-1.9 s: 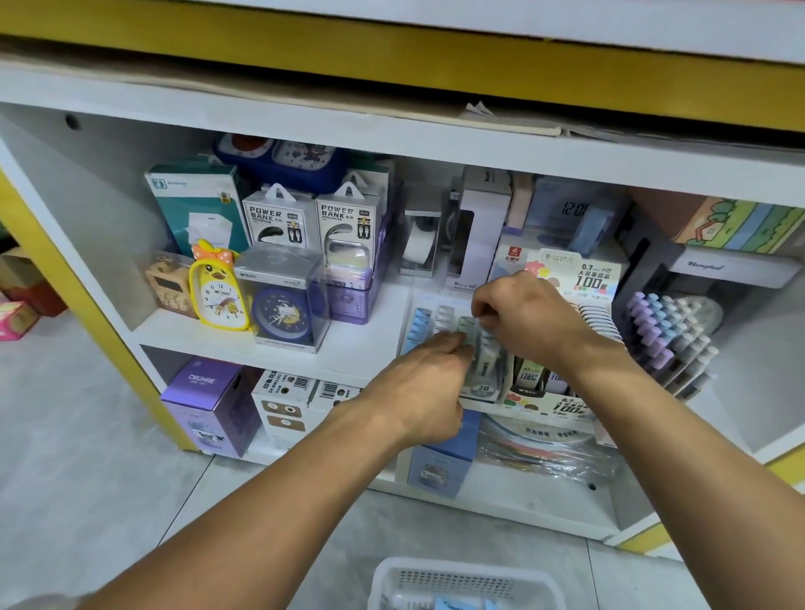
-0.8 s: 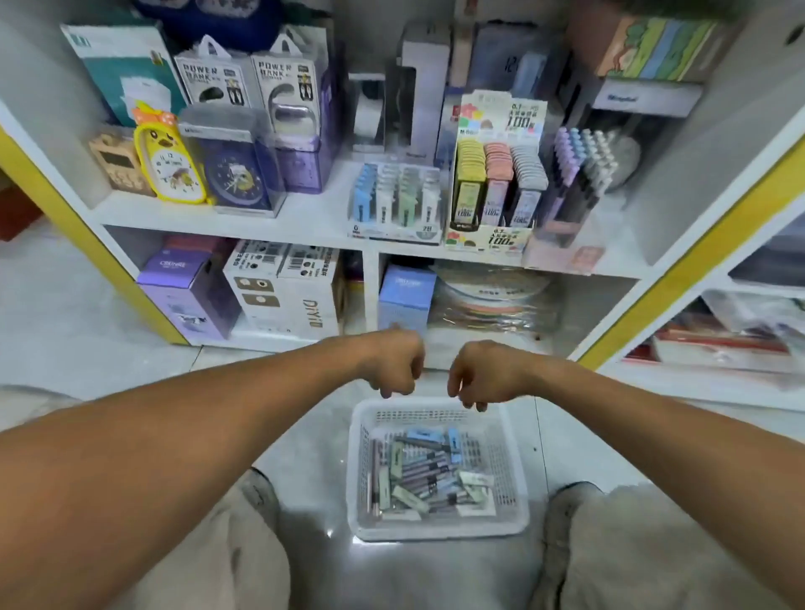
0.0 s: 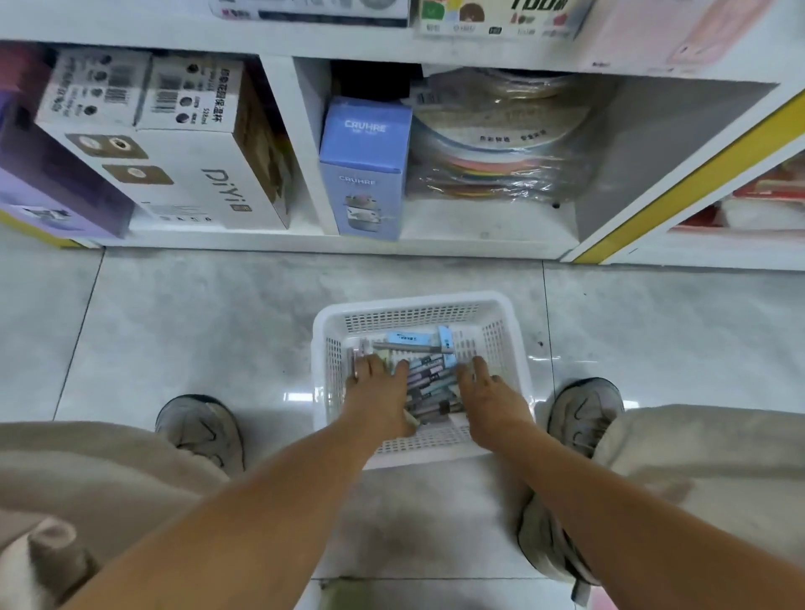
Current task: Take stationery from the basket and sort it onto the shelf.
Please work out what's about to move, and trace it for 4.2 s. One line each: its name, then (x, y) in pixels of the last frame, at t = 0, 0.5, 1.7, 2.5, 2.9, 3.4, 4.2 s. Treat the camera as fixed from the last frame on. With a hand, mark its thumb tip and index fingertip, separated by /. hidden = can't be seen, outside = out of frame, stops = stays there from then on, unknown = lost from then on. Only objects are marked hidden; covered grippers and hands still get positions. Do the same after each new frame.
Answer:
bunch of pastel pens: (428, 384) (441, 378) (439, 333) outside outside outside outside
green eraser: hidden hidden (464, 365) hidden outside outside outside
left hand: (413, 433)/(399, 366) (420, 408)/(421, 363) (501, 340)/(503, 328) outside outside outside outside
right hand: (479, 418)/(463, 361) (471, 406)/(453, 356) (503, 327)/(487, 321) outside outside outside outside

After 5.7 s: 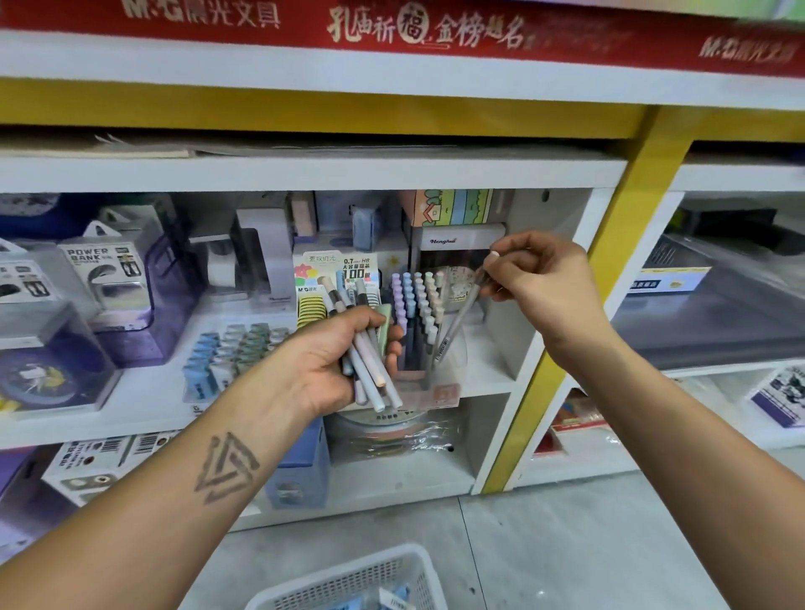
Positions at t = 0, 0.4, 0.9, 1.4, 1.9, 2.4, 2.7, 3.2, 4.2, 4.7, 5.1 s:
bunch of pastel pens: (357, 346) (362, 344) (362, 345) (361, 345) (310, 322) (182, 330) (162, 351) (158, 351) (212, 350) (325, 367) (358, 371)
green eraser: (381, 325) (383, 323) (387, 330) (395, 332) (344, 293) (287, 321) (255, 339) (244, 311) hidden hidden hidden
grey-white pen: (460, 314) (465, 325) (442, 315) (441, 305) hidden hidden hidden hidden hidden hidden hidden
grey-white pen: hidden hidden hidden hidden hidden hidden hidden hidden (246, 333) (462, 315) (450, 320)
light blue pen: hidden hidden hidden hidden hidden hidden hidden hidden (227, 317) (344, 361) (378, 362)
left hand: (390, 327)/(399, 331) (391, 327)/(389, 325) (392, 327)/(395, 328) (399, 331)/(401, 333) (341, 299)/(341, 295) (213, 305)/(214, 309) (180, 319)/(185, 319) (177, 322)/(177, 321) (247, 322)/(262, 322) (359, 340)/(373, 344) (388, 353)/(403, 364)
right hand: (494, 264)/(494, 259) (479, 276)/(481, 271) (459, 282)/(461, 279) (449, 286)/(438, 276) (354, 316)/(363, 307) (308, 313)/(303, 301) (267, 325)/(260, 312) (269, 298)/(255, 300) (270, 278)/(259, 278) (473, 250)/(475, 246) (473, 285)/(476, 283)

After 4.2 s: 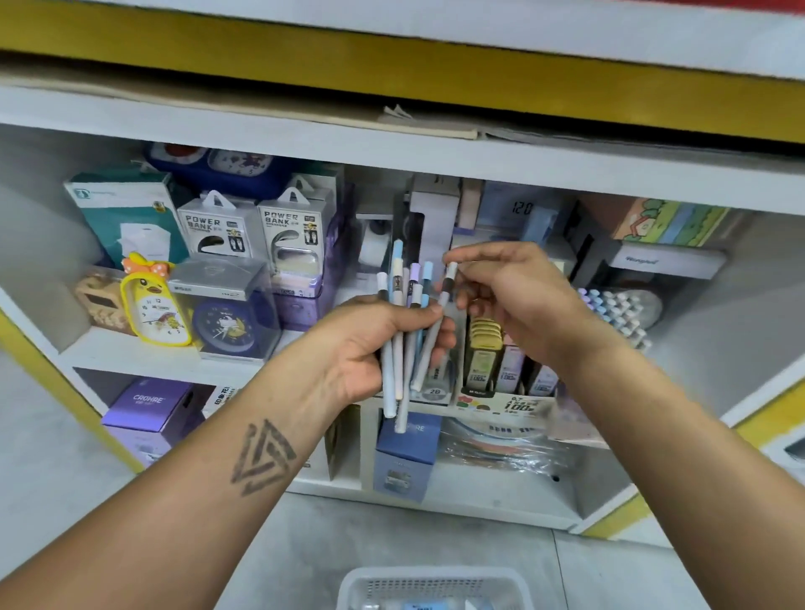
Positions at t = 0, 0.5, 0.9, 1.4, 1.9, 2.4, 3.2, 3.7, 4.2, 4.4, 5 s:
bunch of pastel pens: (404, 340) (526, 384) (559, 397) (561, 390) (560, 390) (539, 387) (533, 378) (545, 389) (516, 382) (512, 377) (528, 382)
grey-white pen: (434, 327) (696, 360) (661, 358) (650, 362) (641, 333) hidden hidden hidden hidden hidden hidden
light blue pen: (424, 308) (548, 383) (583, 391) (586, 383) (593, 387) (640, 337) (619, 365) hidden hidden hidden hidden
purple pen: hidden hidden hidden hidden hidden hidden (552, 362) (580, 375) (641, 338) (616, 359) (600, 382)
left hand: (446, 319)/(454, 320) (571, 364)/(583, 370) (596, 384)/(613, 400) (604, 379)/(608, 381) (609, 382)/(609, 381) (589, 358)/(593, 361) (580, 358)/(578, 359) (600, 374)/(606, 378) (559, 347)/(564, 357) (544, 352)/(555, 353) (567, 364)/(580, 367)
right hand: (465, 274)/(451, 271) (731, 285)/(744, 282) (700, 323)/(710, 322) (683, 328)/(693, 338) (660, 311)/(642, 291) (690, 281)/(691, 269) (615, 345)/(642, 346) (614, 333)/(611, 341) (668, 291)/(681, 272) (623, 338)/(639, 327) (604, 366)/(604, 369)

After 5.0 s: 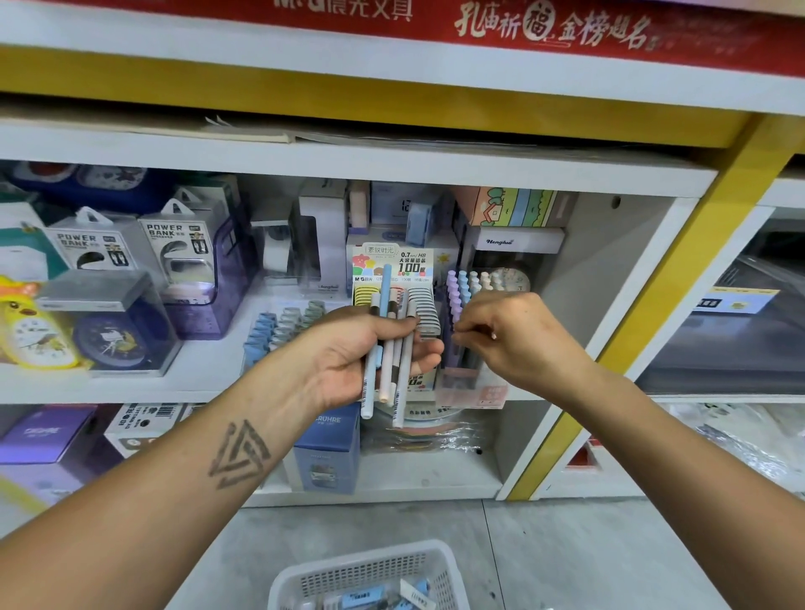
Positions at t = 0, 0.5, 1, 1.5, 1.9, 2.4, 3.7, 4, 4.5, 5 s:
bunch of pastel pens: (389, 352) (405, 345) (422, 343) (426, 348) (426, 348) (398, 319) (423, 355) (431, 359) (431, 357) (418, 358)
grey-white pen: hidden (453, 340) (520, 308) (499, 328) hidden hidden hidden hidden hidden hidden
grey-white pen: hidden (421, 349) (438, 344) (446, 348) (445, 348) (421, 320) (501, 333) (500, 333) hidden hidden
pale pink pen: hidden (409, 358) (425, 354) (432, 356) (432, 358) (410, 321) (437, 354) (445, 357) (465, 349) (501, 334)
light blue pen: (382, 314) (409, 308) (421, 309) (428, 316) (434, 311) (383, 290) (430, 326) (439, 328) (448, 324) (435, 323)
left hand: (420, 333)/(431, 333) (445, 336)/(458, 334) (451, 332)/(465, 325) (461, 340)/(475, 336) (462, 335)/(476, 329) (410, 288)/(424, 284) (450, 333)/(460, 329) (460, 335)/(467, 332) (470, 334)/(480, 329) (442, 333)/(460, 329)
right hand: (457, 332)/(458, 335) (482, 276)/(476, 285) (530, 271)/(537, 266) (501, 303)/(505, 306) (463, 287)/(467, 286) (422, 331)/(445, 308) (514, 303)/(505, 304) (506, 308)/(508, 305) (485, 286)/(485, 281) (509, 307)/(511, 299)

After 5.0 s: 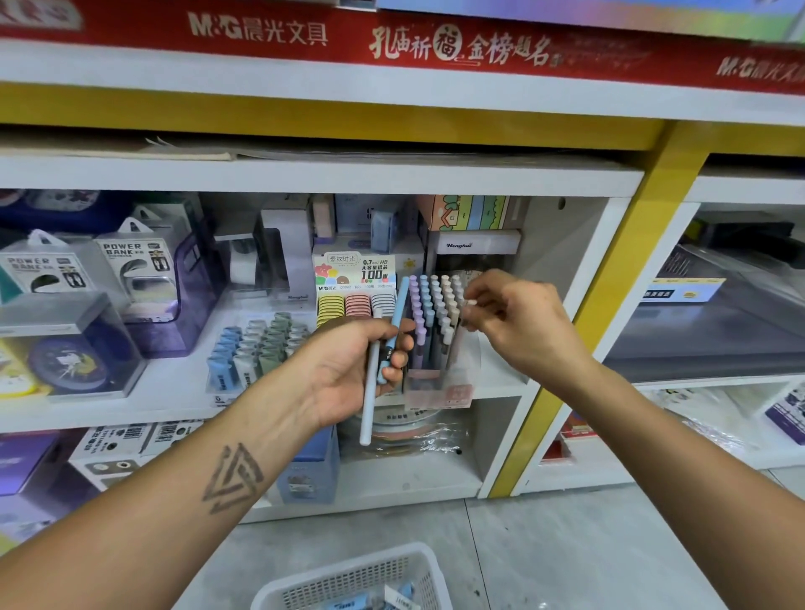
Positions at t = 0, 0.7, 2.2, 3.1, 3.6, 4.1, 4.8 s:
bunch of pastel pens: (379, 362) (364, 372) hidden hidden hidden hidden hidden
light blue pen: (394, 327) (402, 330) (431, 339) hidden hidden hidden hidden
pale blue-white pen: (370, 381) (362, 377) (369, 369) (453, 324) (473, 336) (469, 341) hidden
left hand: (400, 337)/(419, 332) (410, 317)/(431, 329) (383, 331)/(405, 326) (422, 308)/(441, 299) (412, 349)/(441, 299) (411, 353)/(439, 301) (332, 473)/(349, 459)
right hand: (464, 308)/(466, 300) (422, 320)/(420, 311) (430, 316)/(428, 308) (482, 265)/(479, 253) (484, 301)/(484, 289) (477, 316)/(479, 320) (390, 449)/(373, 451)

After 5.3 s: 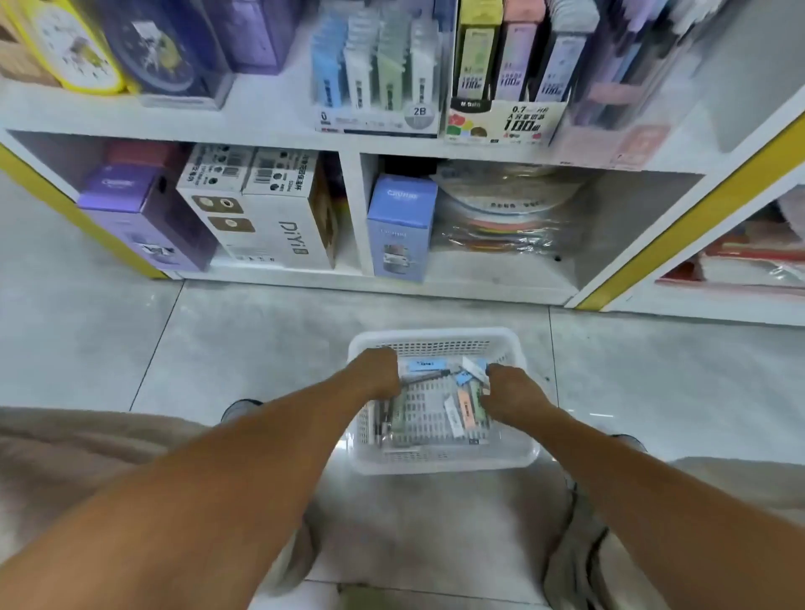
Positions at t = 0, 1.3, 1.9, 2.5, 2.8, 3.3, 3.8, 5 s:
handful of pens and erasers: (384, 418) (398, 355) (394, 386) (395, 389) (401, 388) (394, 387) (414, 327) outside
blue eraser: (426, 365) (441, 358) (402, 373) hidden hidden hidden hidden hidden
white pen: hidden (419, 428) (419, 428) (415, 423) (413, 421) (410, 419) (469, 338) outside
left hand: (388, 387)/(387, 382) (406, 373)/(410, 372) (419, 377)/(420, 394) (387, 408)/(376, 397) (396, 408)/(394, 391) (410, 399)/(401, 398) (456, 323)/(443, 330) (589, 30)/(562, 65)
right hand: (485, 397)/(489, 383) (437, 368)/(448, 375) (420, 403)/(408, 395) (436, 436)/(430, 424) (427, 431)/(425, 425) (425, 429)/(417, 418) (444, 351)/(447, 352) outside

